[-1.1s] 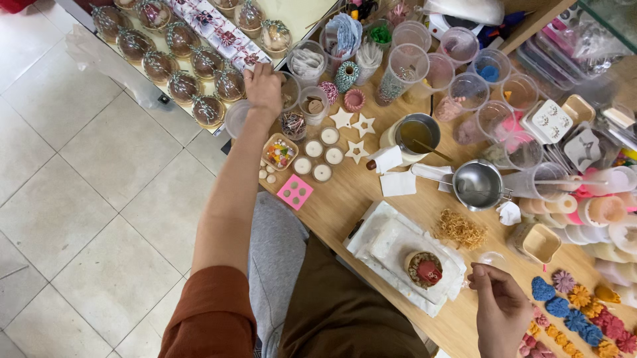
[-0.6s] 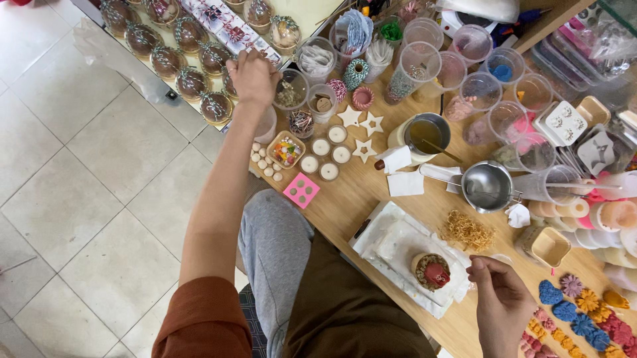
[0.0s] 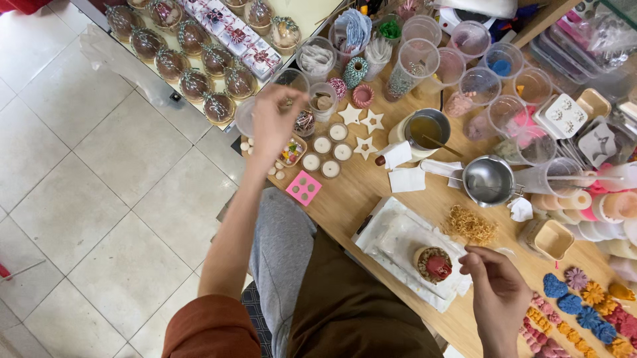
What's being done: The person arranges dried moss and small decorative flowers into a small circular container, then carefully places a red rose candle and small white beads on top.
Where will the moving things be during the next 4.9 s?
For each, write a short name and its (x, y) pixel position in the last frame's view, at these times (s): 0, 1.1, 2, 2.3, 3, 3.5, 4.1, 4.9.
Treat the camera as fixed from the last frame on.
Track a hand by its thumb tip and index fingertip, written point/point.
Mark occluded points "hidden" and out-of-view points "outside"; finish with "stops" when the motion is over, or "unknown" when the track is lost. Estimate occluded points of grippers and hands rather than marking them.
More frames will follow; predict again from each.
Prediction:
round candle with red rose top: (434, 265) (460, 277) (448, 273) (450, 273) (454, 274) (455, 274) (452, 271) (440, 266)
thin metal pin tool: hidden (518, 285) (488, 272) (481, 271) (473, 267) (464, 265) (479, 255) hidden
left hand: (303, 99)/(303, 98) (431, 290)/(480, 265) (427, 272)/(464, 260) (429, 274)/(464, 259) (435, 280)/(459, 254) (440, 283)/(459, 259) (448, 298)/(464, 245) (432, 286)/(458, 240)
right hand: (471, 258)/(469, 248) (532, 298)/(539, 291) (495, 281)/(499, 277) (486, 277)/(490, 272) (482, 273)/(482, 269) (470, 269)/(470, 264) (487, 269)/(486, 261) (497, 290)/(528, 265)

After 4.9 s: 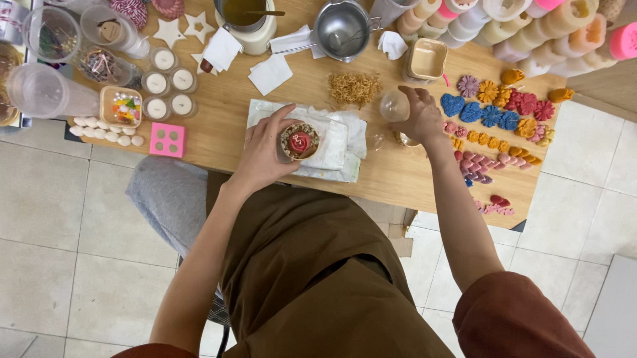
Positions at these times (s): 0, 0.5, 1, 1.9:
left hand: (299, 165)/(291, 106) (306, 169)/(284, 106) (313, 170)/(283, 116) (189, 162)/(142, 142)
right hand: (389, 128)/(403, 88) (389, 118)/(415, 84) (385, 167)/(397, 134) (375, 135)/(387, 110)

